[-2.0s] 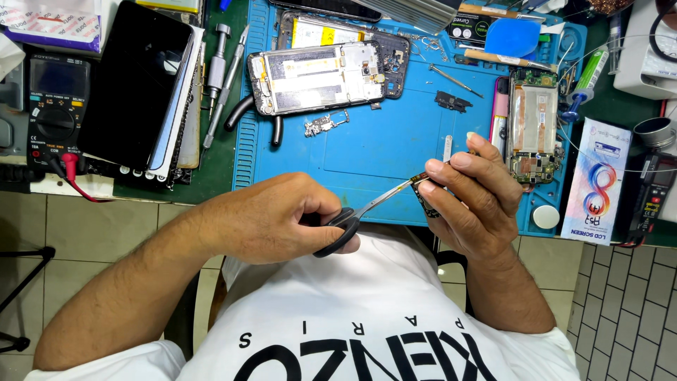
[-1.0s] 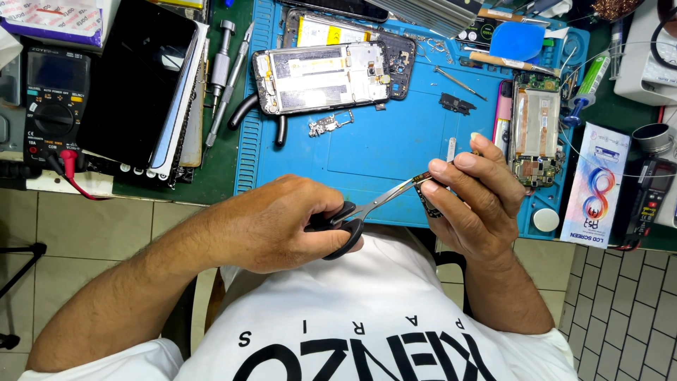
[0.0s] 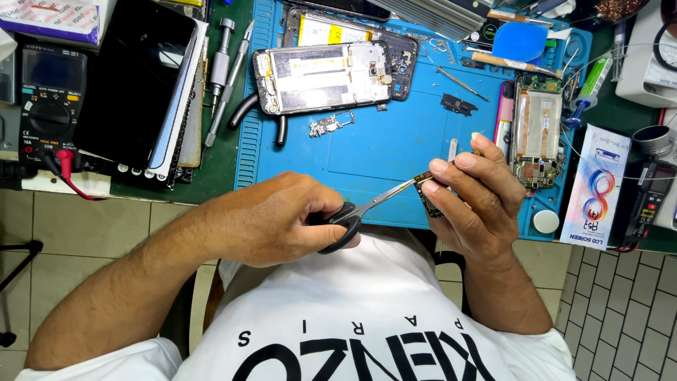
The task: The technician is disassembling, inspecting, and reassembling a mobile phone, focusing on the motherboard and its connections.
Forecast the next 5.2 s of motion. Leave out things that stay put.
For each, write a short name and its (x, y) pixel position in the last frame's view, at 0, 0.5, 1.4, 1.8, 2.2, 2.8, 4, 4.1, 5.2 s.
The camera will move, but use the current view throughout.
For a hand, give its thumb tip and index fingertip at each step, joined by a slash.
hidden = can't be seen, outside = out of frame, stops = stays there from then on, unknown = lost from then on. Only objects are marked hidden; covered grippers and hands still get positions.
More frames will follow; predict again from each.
black-handled scissors: (360, 212) (350, 195) (233, 81) (237, 76) (215, 77) stops
phone motherboard: (426, 192) (427, 189) (423, 176) (426, 171) (422, 170) (406, 172) (399, 174) (397, 174) (412, 169)
left hand: (353, 239)/(338, 255) (342, 223)/(326, 240) (244, 108)/(212, 122) (249, 98)/(213, 94) (326, 126)/(322, 132) (378, 151)/(376, 162) (376, 167)/(367, 185) (379, 179)/(371, 196) (388, 203)/(391, 128)
right hand: (426, 186)/(431, 184) (428, 184)/(431, 180) (437, 164)/(415, 149) (459, 144)/(412, 139) (436, 159)/(408, 139) (437, 152)/(391, 139) (388, 208)/(422, 130) (386, 206)/(420, 131) (395, 201)/(440, 132)

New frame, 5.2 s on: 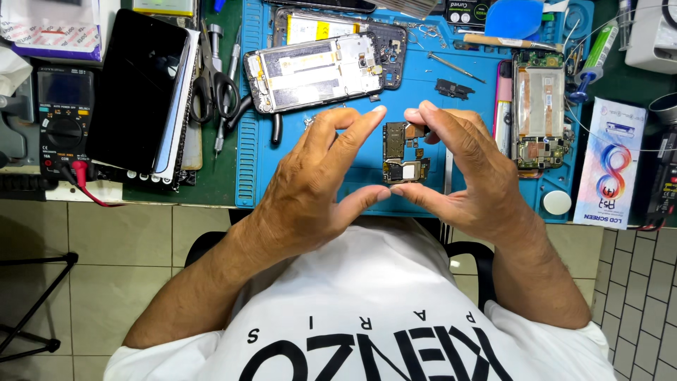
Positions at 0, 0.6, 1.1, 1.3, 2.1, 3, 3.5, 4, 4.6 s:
phone motherboard: (404, 152) (398, 165) (397, 169) (423, 143) (471, 133) (408, 162) (399, 164) (395, 165) (391, 165)
phone screen frame with silver inner plate: (314, 73) (314, 73) (314, 73) (330, 69) (343, 93) (358, 168) (355, 168) stops
left hand: (385, 190)/(377, 113) (386, 198)/(383, 132) (383, 197)/(373, 125) (342, 130)/(325, 51) (331, 142)/(312, 77) (345, 212)/(345, 141) stops
right hand: (391, 187)/(426, 112) (395, 195)/(414, 124) (395, 202)/(410, 127) (412, 180)/(444, 104) (459, 169)/(516, 91) (410, 189)/(419, 130) (399, 198)/(405, 132) (396, 199)/(402, 129) (391, 201)/(404, 120)

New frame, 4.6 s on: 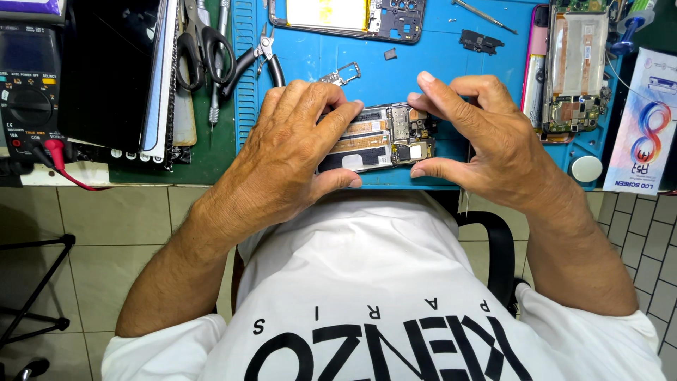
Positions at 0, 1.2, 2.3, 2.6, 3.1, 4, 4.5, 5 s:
phone motherboard: (410, 134) (413, 134) (414, 132) (413, 132) (414, 133) (418, 132) (417, 131) (430, 103)
phone screen frame with silver inner plate: (363, 140) (370, 139) (375, 136) stops
left hand: (357, 189)/(358, 107) (409, 160)/(400, 104) (408, 158)/(402, 104) (409, 159)/(401, 104) (414, 158)/(402, 104) (420, 155)/(403, 103) (416, 156)/(402, 103) (405, 142)/(402, 74)
right hand: (409, 175)/(429, 80) (411, 180)/(445, 73) (430, 157)/(434, 137) (431, 157)/(433, 138) (435, 155)/(435, 137) (438, 155)/(443, 132) (436, 155)/(443, 137) (461, 105)/(468, 100)

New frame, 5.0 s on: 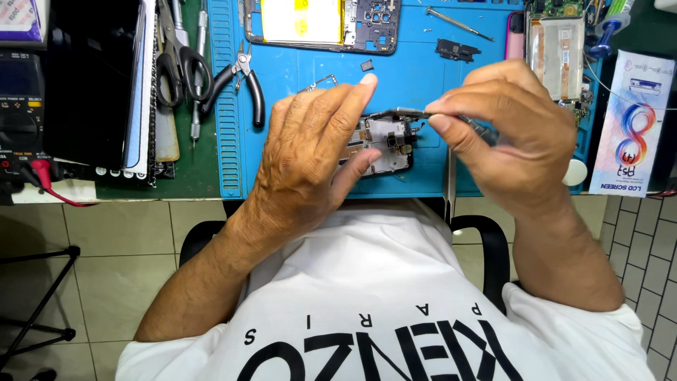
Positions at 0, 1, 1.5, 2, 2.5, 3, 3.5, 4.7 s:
phone motherboard: (400, 113) (398, 138) (402, 135) (396, 144) (392, 143) stops
left hand: (381, 151)/(370, 86) (389, 168)/(377, 109) (372, 150)/(357, 91) (354, 141)/(354, 105) (355, 141)/(354, 111) (375, 171)/(364, 120) (382, 166)/(368, 120) (382, 164)/(370, 119)
right hand: (431, 114)/(436, 109) (410, 175)/(416, 95) (407, 161)/(420, 99) (405, 169)/(408, 107) (403, 171)/(401, 108) (400, 172)/(398, 110) (397, 172)/(399, 109) (400, 167)/(400, 122)

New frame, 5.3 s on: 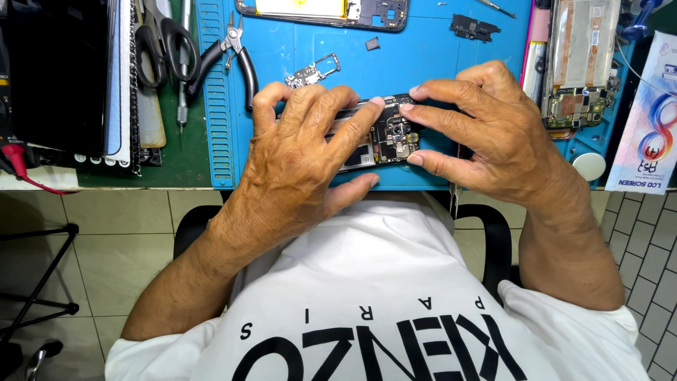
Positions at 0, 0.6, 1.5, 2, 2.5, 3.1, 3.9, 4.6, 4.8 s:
phone screen frame with silver inner plate: (354, 138) (342, 130) stops
metal tweezers: (454, 196) (454, 196) (456, 240) (169, 114) (243, 91) (215, 99) (235, 102) (349, 200) (350, 199)
left hand: (375, 181)/(374, 105) (368, 167)/(347, 158) (482, 322)/(476, 308) (182, 126)/(182, 94) (241, 127)/(208, 83) (193, 106)/(192, 104) (281, 100)/(277, 84) (369, 187)/(381, 176) (367, 185)/(381, 176)

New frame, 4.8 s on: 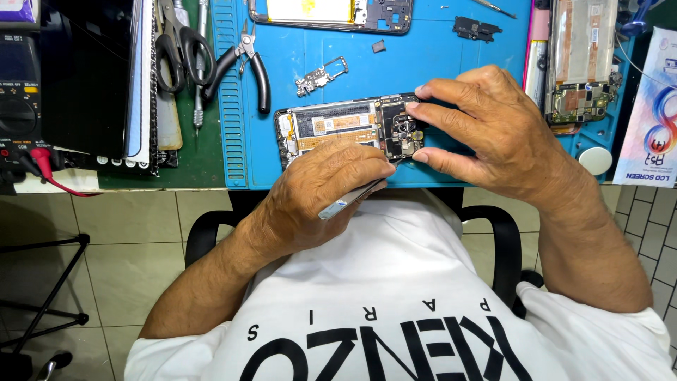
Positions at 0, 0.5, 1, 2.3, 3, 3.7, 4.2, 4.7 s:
metal tweezers: (361, 193) (355, 191) (335, 177) (389, 153) (391, 155) (388, 156) (372, 161) (375, 159)
left hand: (376, 180)/(391, 170) (378, 181)/(389, 170) (367, 180)/(375, 162) (376, 144)/(387, 114) (388, 147)/(389, 113) (387, 147)/(389, 114) (386, 160)/(368, 106) (385, 162)/(377, 106)
right hand: (414, 152)/(416, 107) (408, 151)/(414, 105) (410, 148)/(415, 106) (415, 152)/(413, 105) (415, 153)/(420, 104) (419, 151)/(423, 135) stops

